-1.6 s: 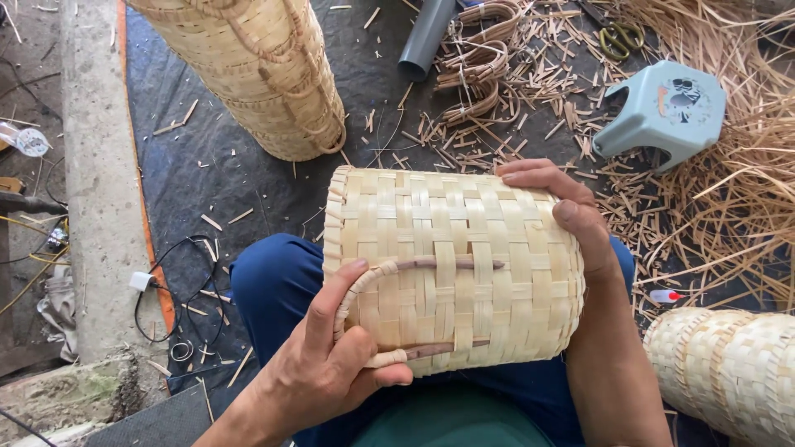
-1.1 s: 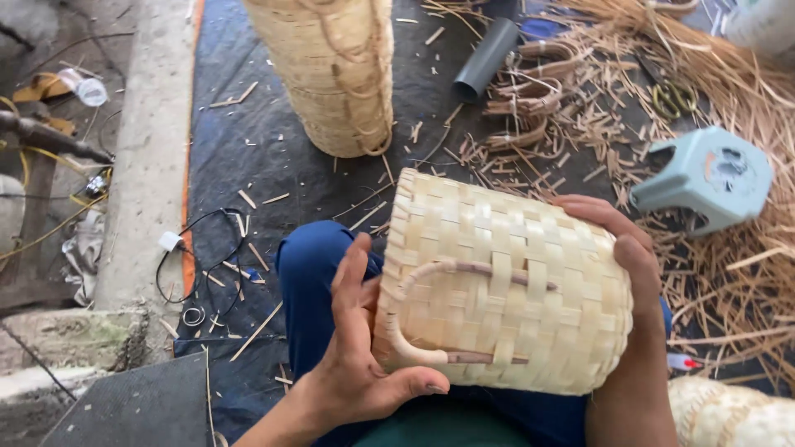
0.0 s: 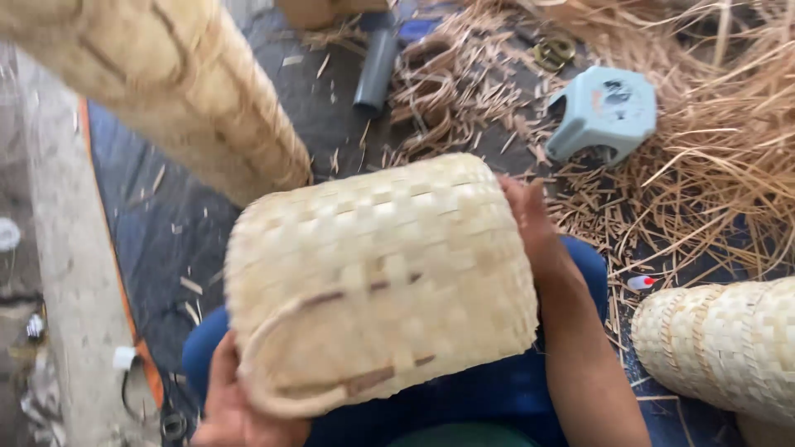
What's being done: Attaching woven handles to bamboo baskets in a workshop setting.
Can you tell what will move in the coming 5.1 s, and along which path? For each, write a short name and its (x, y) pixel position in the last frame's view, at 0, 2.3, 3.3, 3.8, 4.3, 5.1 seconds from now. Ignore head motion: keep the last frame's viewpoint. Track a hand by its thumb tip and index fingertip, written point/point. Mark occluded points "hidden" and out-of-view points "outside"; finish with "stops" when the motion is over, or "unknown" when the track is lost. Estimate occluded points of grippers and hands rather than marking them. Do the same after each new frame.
woven bamboo basket: (383, 279) (313, 317) (375, 289) (392, 375) (421, 391) (403, 385)
U-shaped wrapped rattan handle: hidden hidden (602, 306) (682, 258) (426, 248) (412, 264)
left hand: (244, 340)/(266, 302) (201, 331)/(207, 321) (258, 252)/(284, 241) (324, 286)/(320, 273) (386, 341)/(374, 286) (391, 360)/(370, 272)
right hand: (538, 195)/(480, 182) (520, 311)/(534, 304) (636, 324)/(635, 314) (704, 262)/(690, 274) (431, 254)/(419, 248) (415, 270)/(401, 260)

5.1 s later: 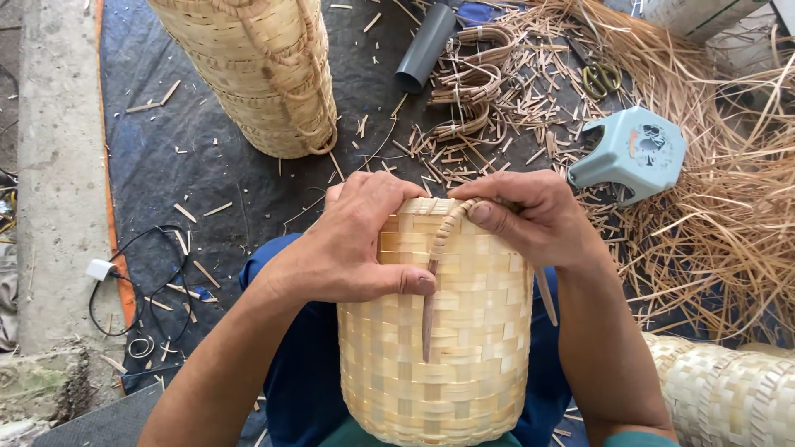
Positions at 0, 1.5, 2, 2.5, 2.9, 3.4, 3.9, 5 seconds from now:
woven bamboo basket: (435, 323) (445, 320) (445, 323) (448, 322) (441, 323) (451, 325) (478, 319) (465, 311)
U-shaped wrapped rattan handle: (470, 205) (554, 149) (519, 152) (496, 173) (484, 179) (470, 210) (485, 171) (454, 163)
left hand: (432, 294)/(424, 201) (475, 367)/(429, 291) (475, 346)/(425, 289) (477, 379)/(429, 318) (477, 376)/(421, 328) (483, 379)/(423, 325) (447, 196)/(441, 152) (405, 164)/(424, 173)
right hand: (472, 211)/(458, 198) (569, 149)/(554, 136) (527, 153)/(516, 146) (501, 180)/(490, 171) (488, 188)/(477, 177) (476, 217)/(465, 204) (518, 196)/(501, 165) (477, 182)/(503, 189)

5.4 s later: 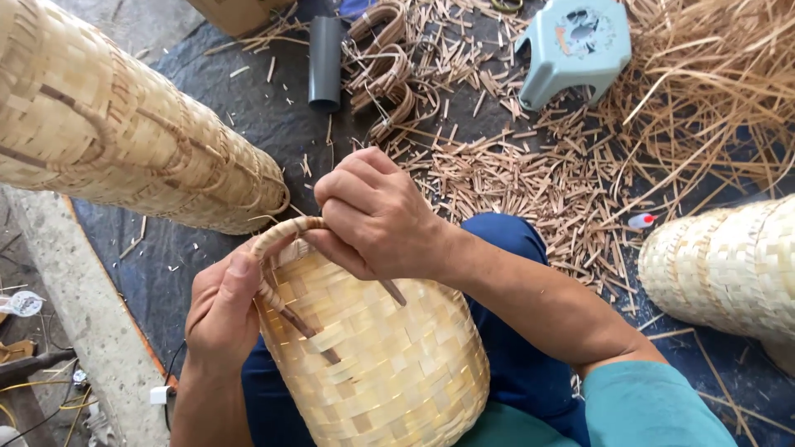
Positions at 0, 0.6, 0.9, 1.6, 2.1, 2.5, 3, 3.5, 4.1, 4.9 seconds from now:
woven bamboo basket: (376, 345) (385, 347) (390, 349) (394, 322) (396, 318) (384, 320) (381, 364) (333, 392) (351, 290) (392, 328)
U-shaped wrapped rattan handle: (293, 226) (324, 231) (325, 226) (297, 224) (293, 224) (303, 231) (342, 232) (328, 265) (223, 269) (264, 375)
left hand: (242, 256)/(291, 230) (292, 234)/(312, 207) (301, 237)/(317, 210) (427, 365)/(392, 337) (448, 377)/(414, 355) (449, 374)/(410, 347) (278, 294)/(270, 268) (276, 285)/(281, 283) (226, 346)/(246, 339) (352, 400)/(314, 391)
right hand: (304, 237)/(338, 226) (353, 245)/(378, 246) (354, 246)/(385, 239) (338, 241)/(370, 235) (329, 242)/(371, 234) (346, 247)/(376, 241) (355, 260)/(373, 239) (310, 332)/(288, 333) (475, 187)/(418, 170) (448, 192)/(410, 201)

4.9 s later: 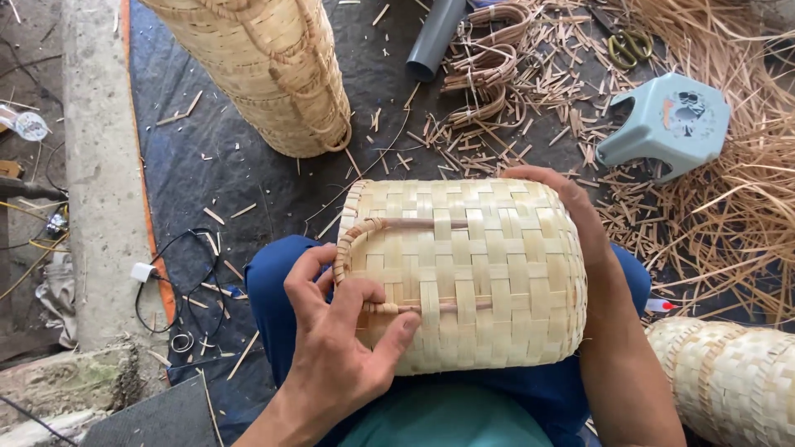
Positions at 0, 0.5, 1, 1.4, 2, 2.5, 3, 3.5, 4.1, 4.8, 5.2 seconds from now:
woven bamboo basket: (462, 273) (457, 273) (458, 271) (450, 272) (452, 273) (445, 280) (453, 283) (449, 280) (457, 270) (455, 285) (466, 283)
U-shaped wrapped rattan handle: (343, 258) (335, 263) (334, 264) (321, 276) (322, 281) (320, 296) (325, 334) (330, 317) (344, 299) (324, 312) (349, 287)
left hand: (409, 319)/(379, 295) (397, 317)/(370, 303) (400, 327)/(365, 297) (386, 338)/(346, 305) (372, 337)/(350, 326) (330, 306)/(307, 274) (356, 314)/(331, 311) (374, 295)/(342, 282) (346, 328)/(349, 263) (339, 315)/(330, 273) (366, 262)/(365, 250)
right hand: (566, 176)/(510, 173) (565, 180)/(507, 173) (569, 183)/(506, 173) (564, 188)/(502, 174) (567, 185)/(500, 171) (570, 209)/(501, 181) (591, 237)/(520, 197) (582, 239)/(514, 198) (598, 223)/(537, 184) (593, 240)/(525, 198) (596, 218)/(525, 192)

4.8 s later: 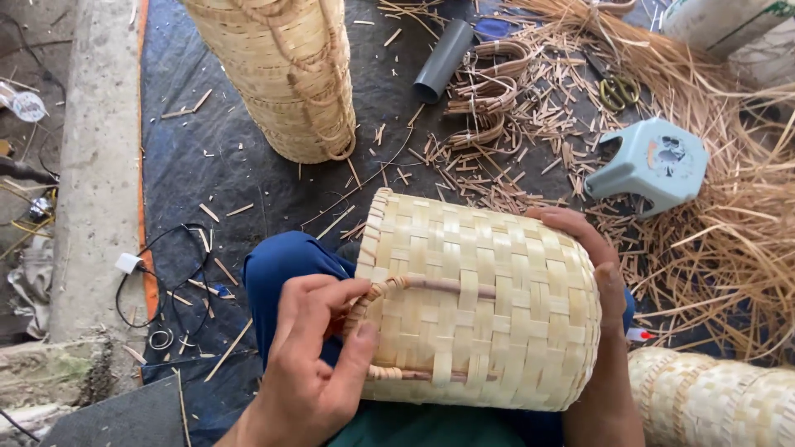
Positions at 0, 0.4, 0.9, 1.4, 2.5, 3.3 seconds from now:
woven bamboo basket: (478, 302) (485, 300) (481, 299) (486, 304) (492, 295) (477, 323)
U-shaped wrapped rattan handle: (354, 320) (375, 297) (374, 300) (379, 315) (370, 320) (398, 367)
left hand: (366, 324)/(359, 282) (393, 273)/(393, 262) (393, 278)/(397, 265) (394, 294)/(397, 277) (363, 344)/(361, 303) (403, 313)/(427, 324)
right hand: (611, 266)/(541, 222) (611, 246)/(539, 217) (600, 250)/(534, 218) (609, 264)/(539, 227) (665, 254)/(588, 211) (578, 275)/(548, 267)

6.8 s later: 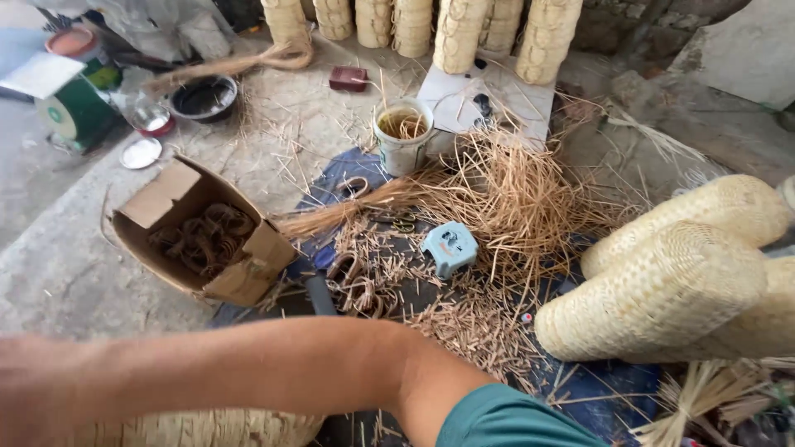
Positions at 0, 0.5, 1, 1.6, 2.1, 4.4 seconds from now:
woven bamboo basket: (174, 430) outside (37, 315) (80, 320) hidden hidden
left hand: (125, 325)/(110, 301) (37, 434)/(28, 442) outside outside (358, 398)/(354, 403) (470, 288)/(463, 307)
right hand: (10, 445)/(10, 425) (29, 271)/outside (123, 233)/(64, 133) (571, 436)/(562, 431) (572, 354)/(561, 333) (410, 188)/(394, 187)

